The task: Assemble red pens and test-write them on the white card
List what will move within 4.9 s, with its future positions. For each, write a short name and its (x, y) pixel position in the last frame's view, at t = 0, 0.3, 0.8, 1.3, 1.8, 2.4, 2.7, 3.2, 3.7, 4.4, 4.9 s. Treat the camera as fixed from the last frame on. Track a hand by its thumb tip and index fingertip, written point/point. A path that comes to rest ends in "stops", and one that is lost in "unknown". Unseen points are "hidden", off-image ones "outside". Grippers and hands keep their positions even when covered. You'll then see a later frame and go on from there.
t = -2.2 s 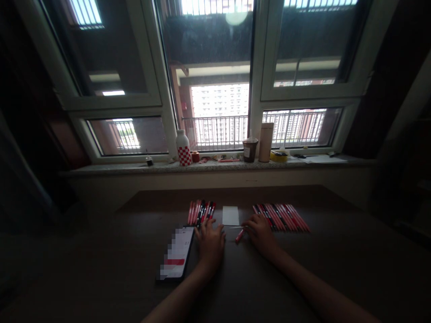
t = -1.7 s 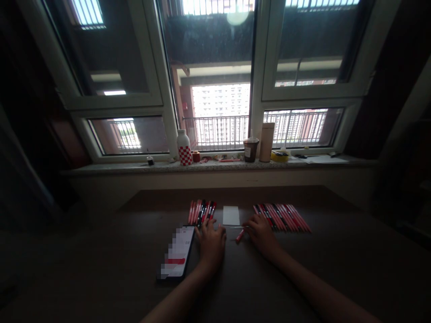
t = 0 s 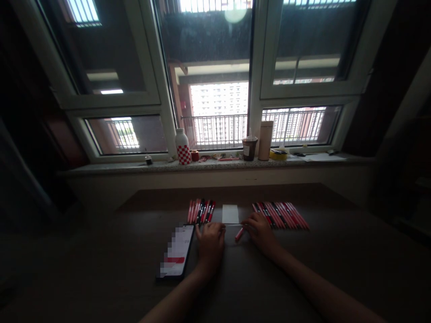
red pen tip section: hidden hidden hidden hidden hidden hidden hidden (219, 226) (223, 227) (227, 227) (233, 230)

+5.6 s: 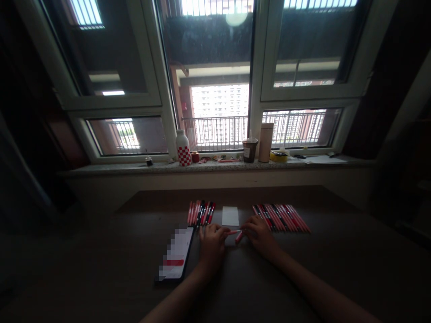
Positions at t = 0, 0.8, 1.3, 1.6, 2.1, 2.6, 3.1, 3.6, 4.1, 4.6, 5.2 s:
red pen barrel: (239, 238) (239, 238) (239, 236) (239, 235) (244, 223) (244, 224) (240, 228) (236, 231) stops
thin pen refill: (237, 231) (237, 231) (232, 223) (232, 223) (231, 224) (233, 225) (231, 229) hidden hidden hidden hidden
left hand: (225, 232)/(231, 232) (230, 234)/(232, 235) (224, 230)/(225, 229) (224, 230)/(224, 229) (221, 229)/(223, 228) (221, 230)/(224, 227) (222, 231)/(226, 228) (226, 234)/(231, 233) (226, 234)/(230, 236) (227, 234)/(230, 234) (229, 235)/(230, 229)

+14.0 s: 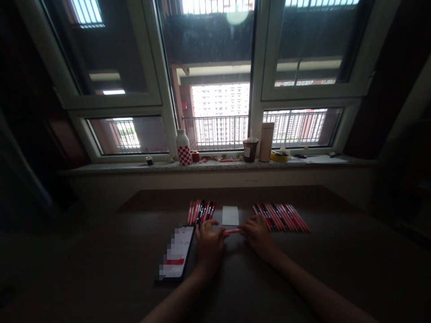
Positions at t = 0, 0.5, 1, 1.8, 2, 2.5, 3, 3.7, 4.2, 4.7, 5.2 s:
red pen barrel: (237, 231) (241, 230) (248, 226) (260, 220) stops
red pen tip section: (228, 231) (227, 230) (238, 234) (248, 234) (248, 234) (246, 236) (248, 234) stops
left hand: (224, 233)/(226, 231) (223, 232)/(225, 229) (230, 235)/(229, 228) (229, 236)/(230, 237) (229, 236)/(230, 238) (230, 235)/(230, 238) (234, 237)/(232, 229) (237, 241)/(232, 227) (236, 240)/(231, 228) (234, 239)/(230, 229) (230, 239)/(229, 232)
right hand: (241, 230)/(236, 229) (240, 233)/(243, 229) (258, 212)/(257, 216) (268, 209)/(262, 221) (268, 208)/(262, 220) (265, 210)/(261, 220) (266, 210)/(263, 220) (268, 209)/(262, 220) (267, 211)/(264, 221) (264, 210)/(261, 217) (256, 213)/(256, 211)

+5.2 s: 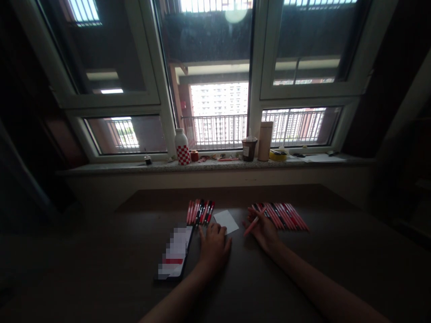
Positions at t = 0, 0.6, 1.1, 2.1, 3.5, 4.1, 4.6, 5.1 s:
red pen tip section: (247, 231) (244, 218) (245, 219) (244, 224) (242, 228) (243, 227) stops
white card: (226, 222) (229, 228) (230, 229) (239, 239) stops
left hand: (229, 238)/(228, 231) (227, 239)/(228, 233) (229, 239)/(228, 232) (234, 244)/(236, 237) stops
right hand: (255, 212)/(255, 210) (246, 218)/(249, 215) (246, 219)/(244, 217) (241, 225)/(240, 227) (241, 229)/(239, 230) (243, 228)/(241, 228) (244, 228)/(242, 228) (245, 226)/(243, 225)

